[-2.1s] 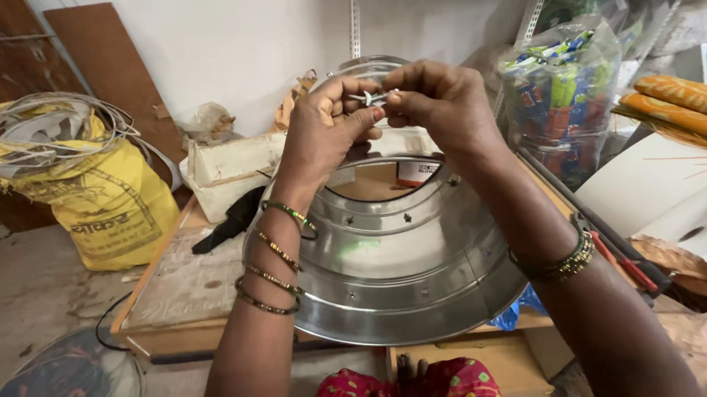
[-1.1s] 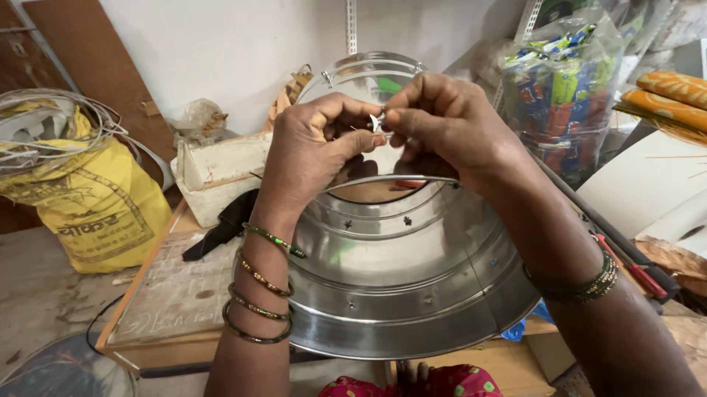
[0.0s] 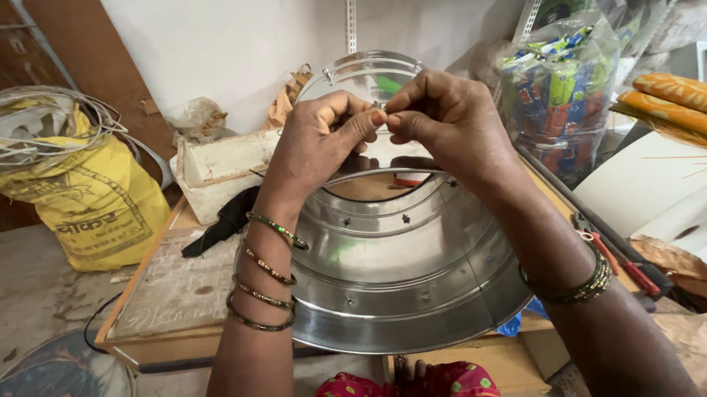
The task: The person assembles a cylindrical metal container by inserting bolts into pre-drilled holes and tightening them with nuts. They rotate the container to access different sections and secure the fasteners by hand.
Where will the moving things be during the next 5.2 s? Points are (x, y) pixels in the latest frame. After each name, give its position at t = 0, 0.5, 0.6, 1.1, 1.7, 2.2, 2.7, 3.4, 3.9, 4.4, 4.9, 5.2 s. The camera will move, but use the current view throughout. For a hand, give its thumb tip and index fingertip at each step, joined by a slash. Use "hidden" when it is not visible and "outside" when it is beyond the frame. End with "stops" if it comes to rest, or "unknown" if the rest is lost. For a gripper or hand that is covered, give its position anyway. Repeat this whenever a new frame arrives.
small steel nut: (377, 107) (382, 116) (384, 114) (387, 116) (381, 114) (385, 114) (383, 117) (381, 118) (377, 118) (373, 119) stops
left hand: (382, 115)/(377, 126) (369, 107)/(375, 121) (383, 110)/(383, 105) (391, 126)/(387, 108) (380, 110)/(381, 123) (401, 110)/(388, 98) (398, 125)/(388, 106) (399, 127)/(387, 103) (390, 126)/(386, 117) (389, 132)/(382, 106) (384, 132)/(379, 114) (379, 134)/(374, 113)
right hand: (389, 113)/(390, 108) (397, 114)/(399, 107) (400, 113)/(401, 107) (403, 111)/(406, 107) (403, 110)/(408, 105) (404, 107)/(409, 105) (403, 111)/(408, 108) (400, 112)/(406, 108) (403, 111)/(408, 108) (402, 90)/(393, 110) (392, 118)/(387, 110) (388, 118)/(385, 116)

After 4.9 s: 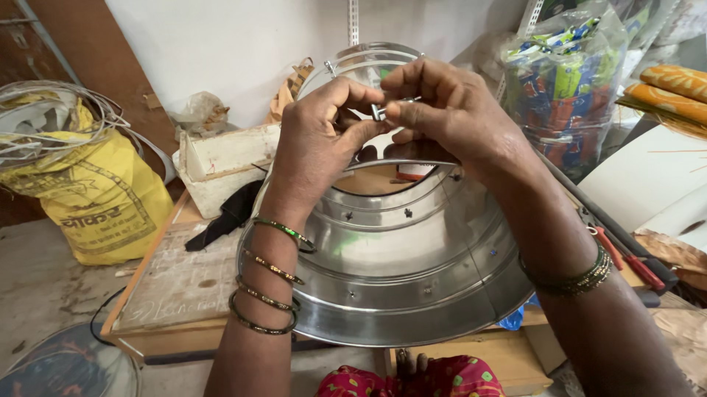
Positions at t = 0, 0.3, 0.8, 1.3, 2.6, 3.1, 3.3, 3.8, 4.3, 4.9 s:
steel eye bolt: (386, 110) (381, 108) (387, 100) (384, 104) (352, 103) (310, 120) (296, 126) (269, 137) (319, 129) (338, 105)
left hand: (388, 121)/(383, 101) (382, 122)/(377, 101) (392, 116)/(382, 88) (371, 87)/(374, 109) (359, 113)/(354, 101) unknown
right hand: (396, 106)/(391, 98) (392, 106)/(389, 104) (399, 103)/(398, 99) (397, 107)/(396, 98) (393, 91)/(389, 78) (534, 321)/(527, 317) (569, 277)/(563, 273) (528, 272)/(522, 261) (499, 266)/(496, 266) (558, 277)/(551, 274)

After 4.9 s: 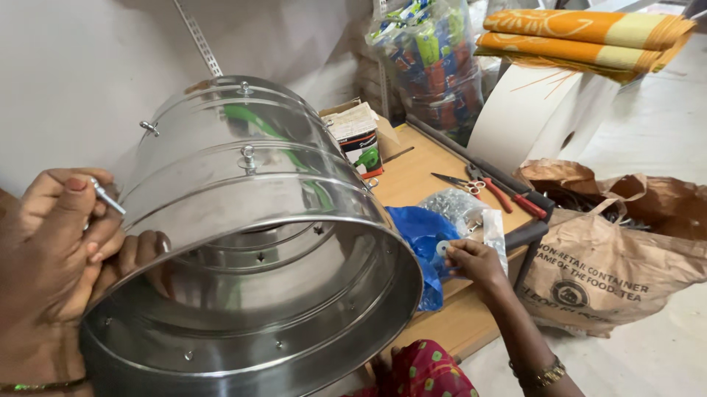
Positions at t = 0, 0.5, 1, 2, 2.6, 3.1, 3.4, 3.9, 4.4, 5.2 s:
steel cylindrical drum: (254, 237) (254, 237) (254, 237) (254, 237) (257, 256) (276, 231) (329, 207) (314, 205) (294, 221) (217, 281)
steel eye bolt: (107, 197) (127, 180) (126, 179) (146, 198) (114, 180) (48, 215) (141, 181) (259, 134) hidden hidden
flat metal washer: (444, 249) (429, 219) (122, 206) (152, 184) hidden hidden hidden (262, 152) hidden hidden
left hand: (78, 178)/(100, 184) (95, 181)/(111, 176) (98, 166)/(117, 179) (124, 187)/(149, 178) (104, 180)/(118, 179) (38, 220)/(49, 215) (133, 184)/(137, 180) (260, 138)/(254, 135) (260, 127)/(255, 133) (95, 126)/(156, 103)
right hand: (452, 248)/(447, 247) (439, 223)/(433, 210) (129, 201)/(129, 190) (158, 184)/(166, 179) (179, 280)/(153, 232) (316, 188)/(299, 174) (409, 190)/(396, 170) (407, 182)/(394, 168) (394, 181)/(376, 162) (182, 188)/(163, 166)

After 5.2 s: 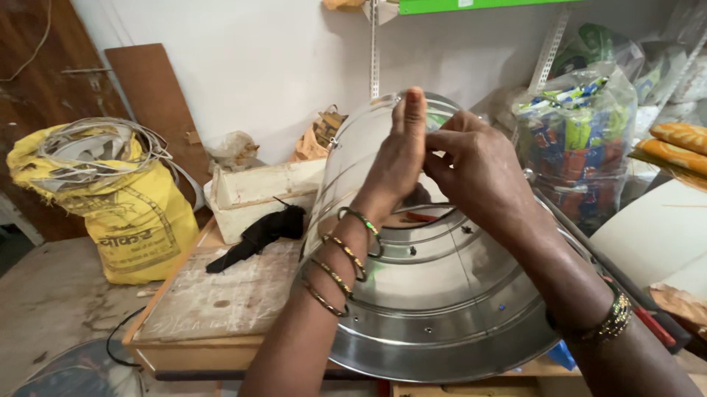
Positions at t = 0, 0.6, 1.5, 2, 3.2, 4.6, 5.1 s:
steel cylindrical drum: (436, 237) (436, 237) (436, 237) (459, 223) (464, 217) (456, 215) (452, 215)
steel eye bolt: hidden hidden (416, 157) (445, 155) (454, 155) (446, 157) (444, 159)
flat metal washer: hidden hidden (416, 166) hidden (453, 165) hidden (444, 170)
left hand: (413, 99)/(406, 98) (389, 89)/(391, 111) (409, 156)/(415, 143) (445, 155)/(447, 145) (452, 155)/(457, 146) (443, 156)/(448, 147) (443, 157)/(447, 148)
right hand: (423, 160)/(418, 140) (439, 142)/(448, 144) (463, 267)/(447, 253) (457, 181)/(449, 177) (461, 178)/(450, 167) (461, 169)/(445, 159) (451, 176)/(436, 167)

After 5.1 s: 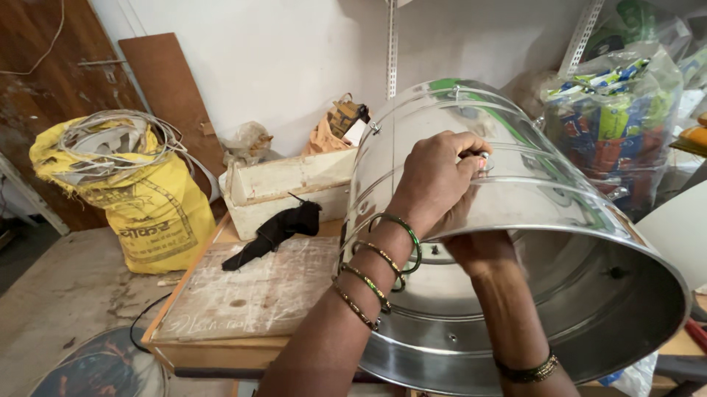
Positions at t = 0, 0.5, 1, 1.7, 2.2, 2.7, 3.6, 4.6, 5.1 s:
steel cylindrical drum: (497, 234) (499, 228) (505, 233) (512, 229) (494, 223) (480, 224) (508, 223) stops
steel eye bolt: (484, 161) (490, 157) (496, 157) (506, 158) (506, 150) (509, 149) (504, 148) hidden hidden
flat metal washer: (483, 174) (489, 167) (497, 167) (510, 168) hidden hidden (509, 159) hidden hidden
left hand: (482, 158)/(488, 147) (479, 157)/(490, 142) (514, 161)/(504, 159) (506, 156)/(509, 158) (505, 151)/(507, 150) (507, 150)/(506, 151) (508, 150)/(507, 150) (523, 153)/(506, 151) (515, 155)/(506, 153)
right hand: (488, 178)/(470, 167) (497, 185)/(480, 174) (507, 175)/(492, 164) (517, 173)/(503, 161) (503, 170)/(490, 159) (499, 173)/(488, 162) (502, 165)/(492, 156) (482, 179)/(485, 167) (468, 188)/(473, 177)

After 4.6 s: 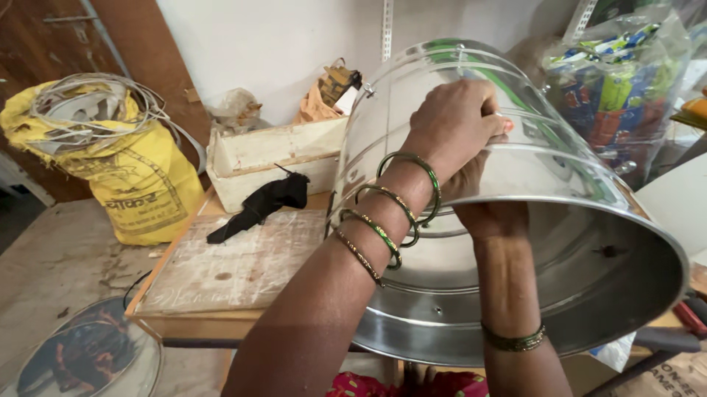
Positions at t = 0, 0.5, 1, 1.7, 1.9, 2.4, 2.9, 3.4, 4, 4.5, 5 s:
steel cylindrical drum: (492, 204) (492, 204) (473, 204) (477, 206) (479, 204) (482, 206) (479, 208) (483, 208) (484, 207) (488, 209) (492, 210)
left hand: (508, 124)/(490, 121) (499, 125)/(491, 123) (456, 123)/(457, 124) (463, 127)/(460, 129) (466, 123)/(465, 125) (475, 126)/(473, 127) (482, 126)/(480, 128) (483, 126)/(481, 125) (491, 126)/(489, 125) (495, 126)/(493, 127) (500, 126)/(498, 125)
right hand: (465, 151)/(468, 139) (450, 162)/(456, 149) (424, 179)/(431, 169) (424, 154)/(426, 144) (432, 168)/(431, 158) (449, 167)/(450, 164) (455, 162)/(445, 153) (488, 157)/(467, 147) (442, 165)/(449, 152) (452, 170)/(458, 161) (504, 156)/(481, 143)

